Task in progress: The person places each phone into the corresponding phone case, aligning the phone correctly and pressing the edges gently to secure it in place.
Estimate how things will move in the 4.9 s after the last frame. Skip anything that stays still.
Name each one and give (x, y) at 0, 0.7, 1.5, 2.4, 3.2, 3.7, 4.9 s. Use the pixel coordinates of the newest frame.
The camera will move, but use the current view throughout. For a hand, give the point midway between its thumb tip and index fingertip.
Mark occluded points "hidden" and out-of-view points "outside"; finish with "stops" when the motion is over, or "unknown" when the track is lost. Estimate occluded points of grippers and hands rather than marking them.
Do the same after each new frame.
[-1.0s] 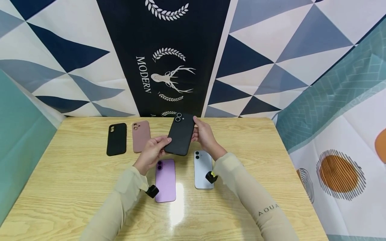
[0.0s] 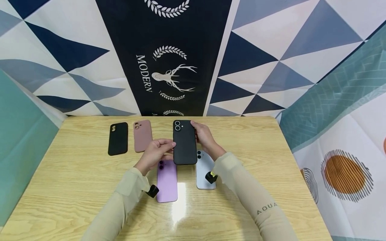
phone in black case: (185, 142) (179, 134) (178, 130) (177, 131) stops
left hand: (182, 143) (178, 136) (176, 132) (175, 133) (176, 134) (176, 134) (172, 135)
right hand: (198, 125) (194, 132) (192, 128) (191, 130) (190, 131) (190, 132) (192, 134)

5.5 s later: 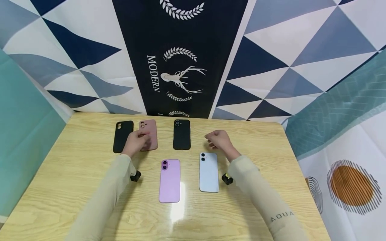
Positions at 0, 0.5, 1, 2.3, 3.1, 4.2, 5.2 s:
left hand: (155, 134) (143, 134) (134, 138) (127, 141) (126, 142) (129, 144) (123, 143)
right hand: (212, 137) (220, 142) (223, 150) (220, 157) (219, 159) (219, 160) (220, 154)

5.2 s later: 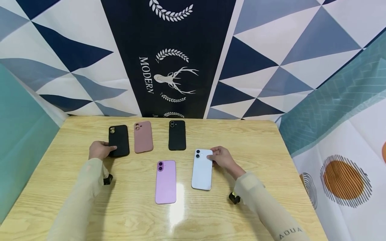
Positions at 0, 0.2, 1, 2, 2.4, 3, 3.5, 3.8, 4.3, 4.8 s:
black phone case: (119, 141) (119, 141) (119, 145) (128, 141) (134, 141) (143, 143) (147, 142) (151, 142) (161, 142) (166, 141)
light blue phone: (202, 169) (202, 169) (203, 167) (205, 164) (206, 161) (202, 155) (202, 152) (200, 151) (198, 149) (195, 149)
left hand: (118, 146) (117, 146) (118, 150) (126, 147) (132, 147) (141, 149) (145, 147) (149, 147) (158, 147) (164, 147)
right hand: (216, 153) (217, 151) (217, 150) (218, 146) (219, 142) (216, 136) (215, 134) (213, 133) (211, 131) (209, 130)

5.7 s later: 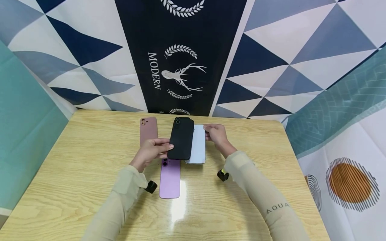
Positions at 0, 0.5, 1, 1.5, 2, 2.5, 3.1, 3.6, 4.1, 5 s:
black phone case: (181, 139) (185, 142) (186, 142) (187, 143) (187, 144) (187, 143) (186, 144) (186, 146) (187, 151) (193, 156)
light blue phone: (198, 145) (199, 143) (199, 144) (199, 145) (199, 146) (188, 143) (186, 144) (186, 146) (187, 151) (193, 156)
left hand: (178, 144) (182, 146) (182, 146) (184, 147) (185, 149) (185, 151) (184, 152) (186, 152) (184, 145) (185, 145)
right hand: (210, 126) (209, 125) (208, 125) (207, 125) (207, 125) (204, 124) (198, 124) (197, 124) (192, 127) (187, 133)

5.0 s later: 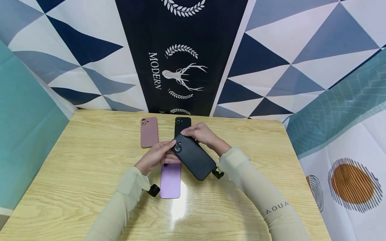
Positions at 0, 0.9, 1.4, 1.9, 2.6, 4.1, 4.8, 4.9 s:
black phone case: (194, 156) (190, 153) (180, 135) (177, 131) (177, 129) (175, 133) stops
light blue phone: (194, 156) (190, 153) (180, 135) (177, 131) (177, 129) (175, 133) stops
left hand: (186, 145) (182, 142) (170, 132) (167, 131) (169, 133) (171, 138) (171, 133) (173, 133)
right hand: (188, 133) (193, 134) (199, 146) (196, 147) (198, 139) (195, 138) (198, 138) (198, 139)

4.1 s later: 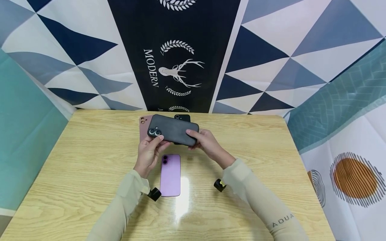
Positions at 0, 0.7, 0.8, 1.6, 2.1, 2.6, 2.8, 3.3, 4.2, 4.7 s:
black phone case: (173, 131) (174, 132) (174, 132) (180, 140) (178, 141) (183, 127) (182, 126) (178, 125) (176, 125) (174, 126)
light blue phone: (173, 131) (174, 132) (174, 132) (180, 140) (179, 141) (183, 128) (182, 127) (178, 126) (176, 127) (174, 127)
left hand: (169, 136) (169, 131) (171, 131) (175, 134) (175, 132) (177, 139) (180, 143) (168, 140) (165, 137) (163, 138)
right hand: (193, 135) (196, 135) (196, 136) (194, 139) (194, 135) (197, 124) (197, 123) (204, 127) (206, 131) (204, 134)

